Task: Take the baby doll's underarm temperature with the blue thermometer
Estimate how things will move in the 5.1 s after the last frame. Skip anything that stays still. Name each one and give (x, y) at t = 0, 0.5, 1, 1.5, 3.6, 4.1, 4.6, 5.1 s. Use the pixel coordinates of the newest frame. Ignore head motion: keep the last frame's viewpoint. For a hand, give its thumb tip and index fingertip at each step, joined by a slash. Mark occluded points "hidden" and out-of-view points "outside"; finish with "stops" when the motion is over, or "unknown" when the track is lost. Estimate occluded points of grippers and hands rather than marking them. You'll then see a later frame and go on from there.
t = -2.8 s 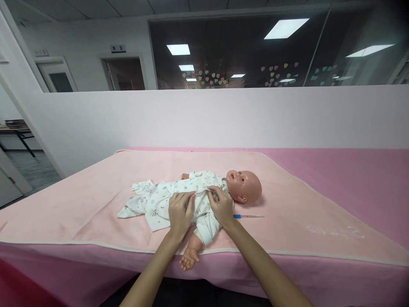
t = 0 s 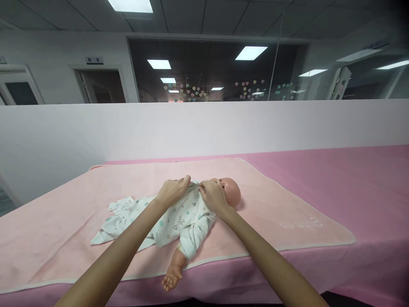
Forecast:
left hand: (188, 185)/(186, 186) (182, 173)/(184, 172) (189, 185)/(183, 192) (187, 185)/(182, 189) unknown
right hand: (203, 188)/(200, 188) (219, 177)/(216, 179) (230, 176)/(227, 179) (232, 176)/(224, 181) (233, 177)/(229, 181) (230, 179)/(226, 182) stops

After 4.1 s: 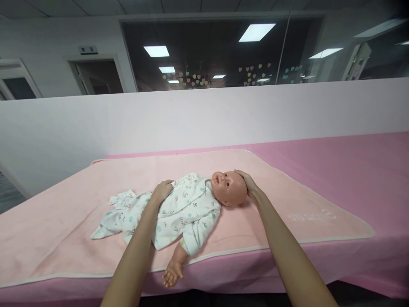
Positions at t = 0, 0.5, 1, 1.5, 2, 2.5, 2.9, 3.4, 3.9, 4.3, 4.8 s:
blue-tipped thermometer: hidden hidden hidden hidden hidden hidden hidden (205, 183) (215, 191) (244, 219) (245, 219)
left hand: (170, 187)/(176, 183) (164, 183)/(169, 180) (166, 184)/(170, 183) (170, 185)/(172, 187) (178, 175)/(178, 171) (194, 175)/(196, 181) (185, 172)/(189, 180) (190, 173)/(192, 180) (208, 192)/(210, 189) (204, 185)/(207, 183) (197, 178)/(198, 175)
right hand: (234, 171)/(229, 173) (235, 169)/(229, 173) (235, 169)/(228, 171) (236, 169)/(229, 172) (236, 168)/(228, 172) (236, 168)/(231, 172) (199, 183)/(195, 186) (206, 181)/(201, 183) (238, 186)/(234, 184) (259, 212)/(257, 212) (202, 189)/(201, 188)

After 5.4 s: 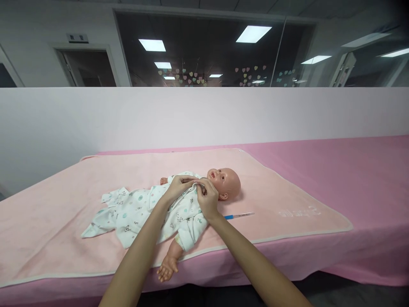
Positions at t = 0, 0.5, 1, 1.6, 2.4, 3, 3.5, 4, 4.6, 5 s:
left hand: (198, 182)/(200, 181) (198, 186)/(199, 179) (197, 182)/(200, 181) (195, 184)/(198, 185) (181, 193)/(182, 189) (179, 190)/(181, 188) (181, 196)/(185, 194) (142, 195)/(147, 204) (183, 193)/(186, 191) (182, 194)/(184, 186)
right hand: (201, 185)/(195, 183) (201, 184)/(197, 182) (201, 184)/(197, 179) (201, 186)/(196, 184) (201, 184)/(197, 179) (189, 194)/(185, 194) (187, 194)/(184, 194) (188, 191)/(184, 192) stops

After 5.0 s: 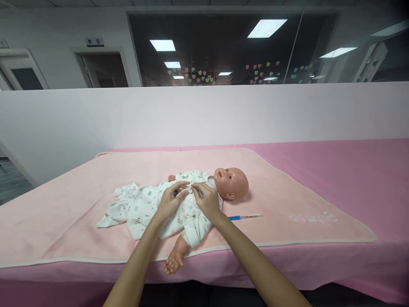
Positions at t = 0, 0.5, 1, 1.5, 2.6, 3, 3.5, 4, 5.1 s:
blue-tipped thermometer: (245, 217) (245, 217) (245, 217) (245, 217) (245, 217) (245, 217) (245, 217) (245, 217) (263, 192)
left hand: (188, 191)/(191, 183) (190, 192)/(192, 190) (172, 202)/(175, 196) (175, 203)/(176, 199) (169, 204)/(176, 202) (174, 202)/(177, 198) (172, 203)/(178, 199) (159, 198)/(161, 195) (164, 200)/(164, 194)
right hand: (195, 189)/(190, 188) (196, 189)/(190, 190) (200, 186)/(194, 183) (183, 196)/(179, 196) (181, 196)/(177, 196) (182, 196)/(177, 195) (182, 195)/(178, 196) (184, 195)/(180, 195) (264, 192)/(269, 211)

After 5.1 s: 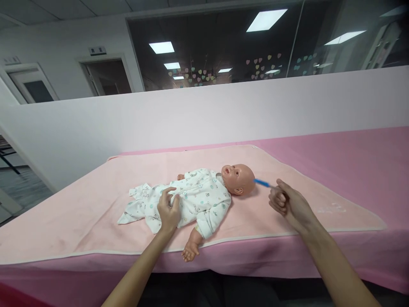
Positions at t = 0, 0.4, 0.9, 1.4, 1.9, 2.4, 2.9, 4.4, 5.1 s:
blue-tipped thermometer: (270, 186) (239, 173) (226, 183) (231, 174) (237, 165) (222, 179) (223, 191) (247, 206) (247, 206)
left hand: (177, 197)/(176, 192) (175, 196)/(173, 190) (181, 197)/(182, 191) (182, 197)/(185, 197) (182, 197)/(184, 193) (182, 197)/(183, 192) (179, 195)/(179, 190) (207, 184)/(209, 188) (201, 190)/(204, 186)
right hand: (270, 185)/(277, 203) (237, 177)/(256, 193) (237, 171)/(251, 179) unknown

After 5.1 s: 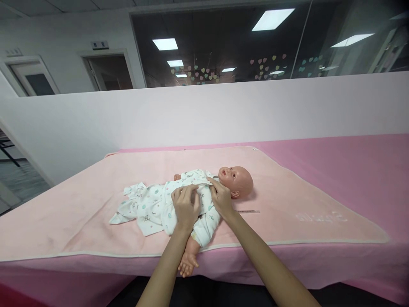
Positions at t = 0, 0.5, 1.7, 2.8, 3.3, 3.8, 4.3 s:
left hand: (197, 192)/(200, 188) (192, 192)/(193, 190) (191, 193)/(195, 191) (188, 194)/(190, 192) (180, 201)/(183, 200) (183, 202)/(183, 197) (179, 197)/(178, 197)
right hand: (213, 186)/(205, 179) (200, 192)/(192, 180) (197, 193)/(194, 191) (199, 191)/(195, 190) (202, 191)/(196, 188) stops

